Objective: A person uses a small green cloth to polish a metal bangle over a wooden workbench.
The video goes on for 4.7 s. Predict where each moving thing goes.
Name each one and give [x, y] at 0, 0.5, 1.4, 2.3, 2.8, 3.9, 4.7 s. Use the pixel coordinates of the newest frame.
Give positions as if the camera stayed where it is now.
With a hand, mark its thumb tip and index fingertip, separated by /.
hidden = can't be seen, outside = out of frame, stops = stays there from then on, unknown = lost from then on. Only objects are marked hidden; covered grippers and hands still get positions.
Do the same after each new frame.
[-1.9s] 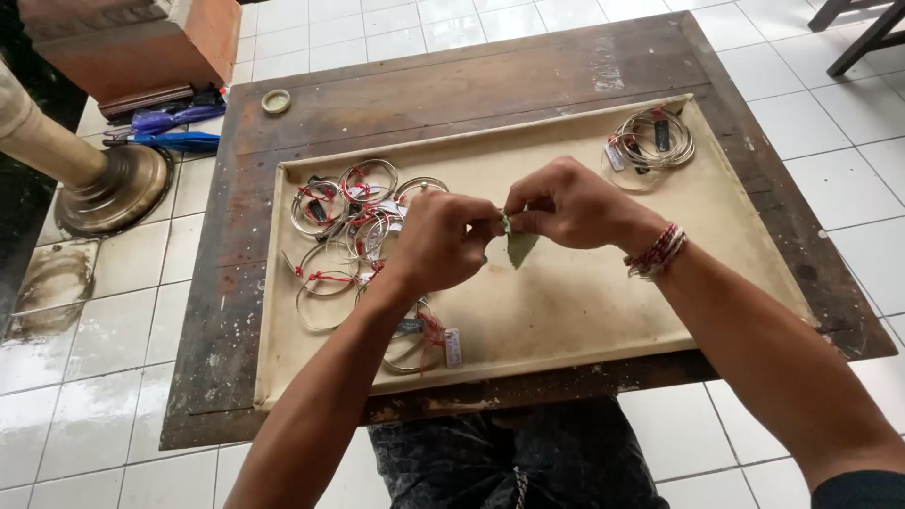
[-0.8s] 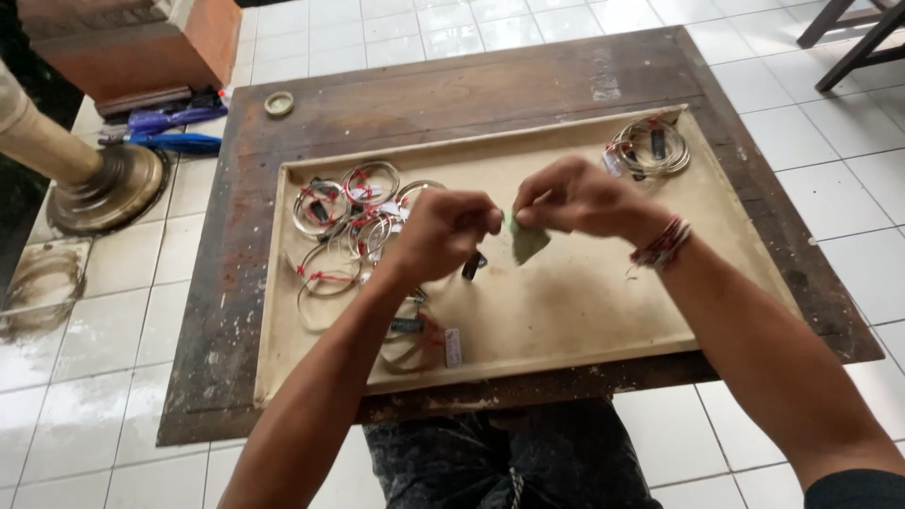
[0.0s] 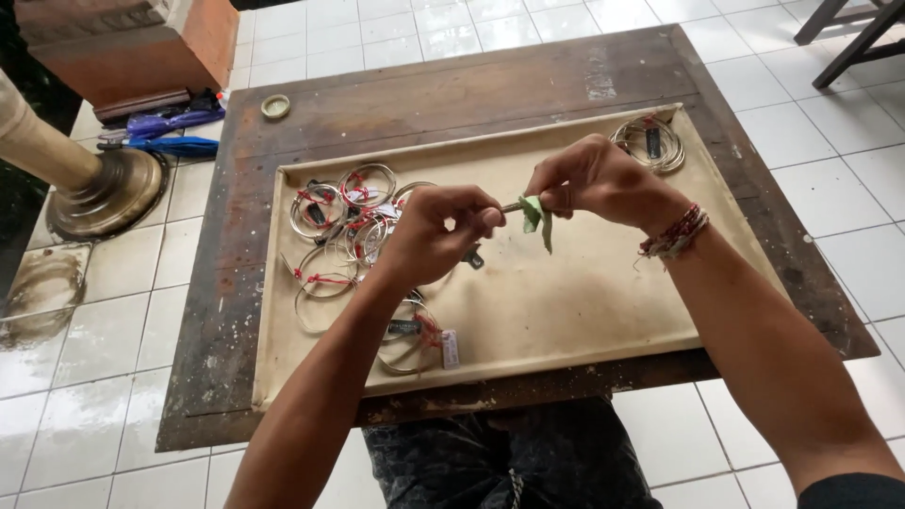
right hand: [535, 202]/[530, 209] [524, 215]/[521, 219] [517, 214]/[514, 219] [522, 207]/[522, 209] [516, 213]/[512, 211] [516, 203]/[516, 206] [521, 210]/[524, 218]

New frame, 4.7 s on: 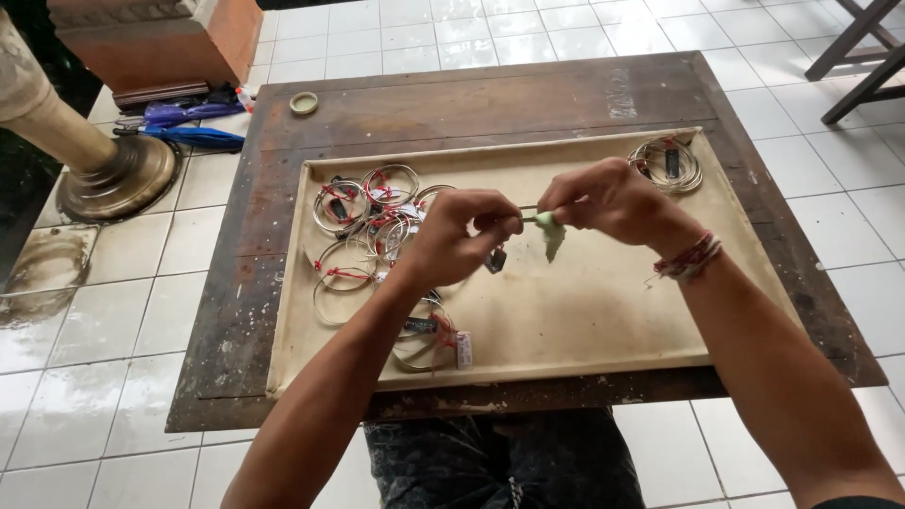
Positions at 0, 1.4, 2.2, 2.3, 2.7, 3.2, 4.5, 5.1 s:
small green polishing cloth: [550, 233] [545, 236] [542, 238] [533, 251] [555, 226] [548, 235] [538, 242] [553, 218]
right hand: [541, 220]/[544, 228] [539, 221]/[538, 228] [538, 224]/[535, 226] [521, 231]/[523, 236] [548, 212]/[549, 220] [541, 222]/[538, 223] [527, 225]/[525, 224] [547, 209]/[547, 210]

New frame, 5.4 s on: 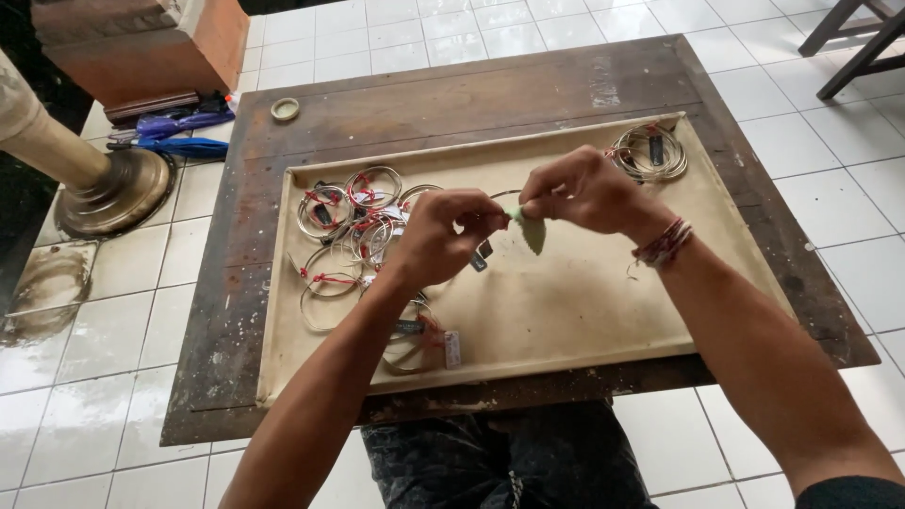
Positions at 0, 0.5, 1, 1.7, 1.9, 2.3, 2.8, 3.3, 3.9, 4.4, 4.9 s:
small green polishing cloth: [532, 229] [541, 218] [544, 216] [539, 227] [527, 226] [514, 220] [512, 186] [500, 192] [518, 175] [503, 189] [505, 190]
silver bangle set with red string and black tags: [503, 206] [505, 204] [510, 211] [510, 216] [502, 221] [506, 235] [510, 200] [504, 224] [510, 191] [518, 202] [512, 213]
left hand: [501, 220]/[509, 225] [493, 220]/[505, 224] [496, 221]/[507, 230] [501, 224]/[508, 231] [506, 221]/[513, 231] [505, 215]/[507, 228] [507, 216]/[512, 219] [500, 207]/[504, 219] [506, 213]/[518, 198] [520, 230]/[526, 233] [513, 209]/[518, 212]
right hand: [520, 212]/[520, 211] [527, 204]/[527, 205] [539, 199]/[538, 207] [523, 216]/[524, 225] [505, 208]/[509, 212] [515, 192]/[510, 202] [525, 176]/[521, 175] [505, 180]/[498, 185] [532, 156]/[528, 167] [512, 188]/[509, 193] [514, 175]/[513, 183]

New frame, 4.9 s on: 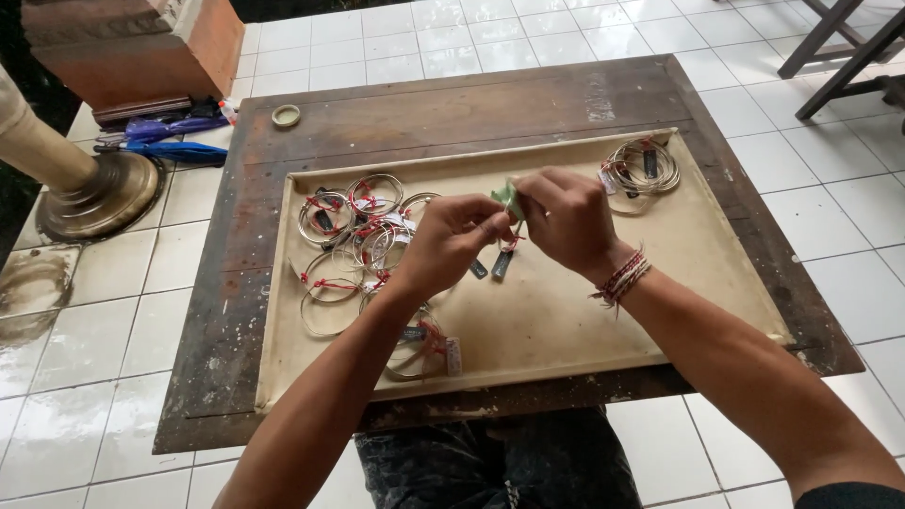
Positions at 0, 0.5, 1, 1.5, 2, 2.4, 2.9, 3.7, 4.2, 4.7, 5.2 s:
small green polishing cloth: [506, 199] [508, 189] [502, 193] [507, 193] [509, 204] [509, 192] [504, 194] [505, 188] [509, 187] [497, 194] [513, 228]
silver bangle set with red string and black tags: [513, 222] [516, 209] [512, 212] [514, 210] [512, 229] [511, 211] [516, 202] [514, 204] [504, 211] [497, 220] [489, 218]
left hand: [514, 218]/[519, 221] [518, 233]/[516, 233] [514, 234]/[512, 235] [519, 231]/[514, 234] [513, 222]/[514, 231] [517, 225]/[514, 230] [518, 235]/[520, 234] [511, 228]/[510, 232] [510, 218]/[514, 218] [503, 217]/[504, 226] [475, 199]/[483, 204]
right hand: [515, 185]/[514, 193] [526, 178]/[522, 184] [517, 177]/[514, 188] [520, 182]/[521, 195] [514, 194]/[507, 204] [524, 180]/[517, 190] [518, 197]/[508, 200] [525, 176]/[515, 189] [498, 200]/[506, 206] [500, 197]/[496, 209] [514, 220]/[520, 222]

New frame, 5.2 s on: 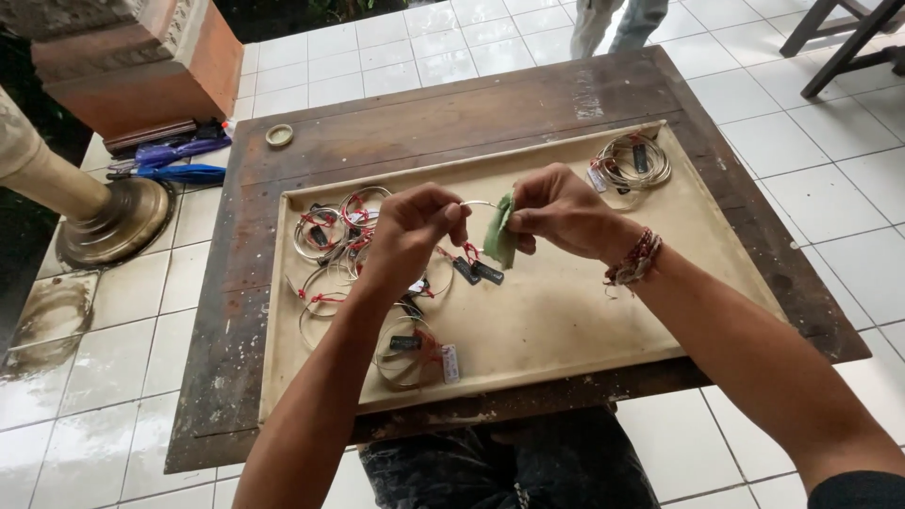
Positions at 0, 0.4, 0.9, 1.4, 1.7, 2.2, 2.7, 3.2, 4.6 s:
small green polishing cloth: [501, 233] [502, 257] [502, 256] [500, 252] [502, 252] [509, 245] [503, 253] [500, 258] [520, 240]
silver bangle set with red string and black tags: [477, 225] [485, 248] [479, 246] [480, 241] [482, 240] [490, 233] [486, 241] [483, 246] [493, 233]
left hand: [462, 207]/[470, 212] [482, 247]/[487, 245] [485, 241]/[490, 249] [487, 230]/[494, 239] [488, 237]/[493, 245] [487, 233]/[495, 241] [491, 238]/[497, 246] [487, 246]/[492, 253] [482, 239]/[492, 249]
right hand: [501, 226]/[507, 227] [496, 245]/[496, 246] [499, 244]/[495, 247] [496, 238]/[493, 238] [499, 237]/[495, 237] [505, 229]/[505, 229] [495, 242]/[491, 241] [496, 246]/[490, 247] [518, 232]/[512, 229]

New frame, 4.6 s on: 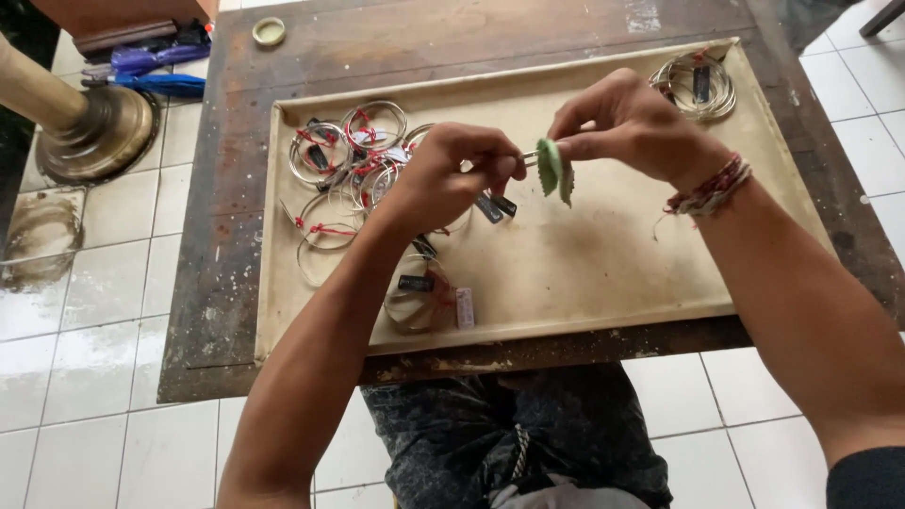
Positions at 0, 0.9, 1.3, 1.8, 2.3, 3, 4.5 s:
small green polishing cloth: [554, 170] [545, 185] [544, 185] [544, 185] [552, 167] [554, 161] [545, 174]
right hand: [553, 160]/[546, 156] [534, 171]/[530, 166] [534, 169]/[530, 166] [536, 176]/[531, 175] [551, 161]/[543, 157] [551, 154]/[545, 156] [531, 166]/[528, 167]

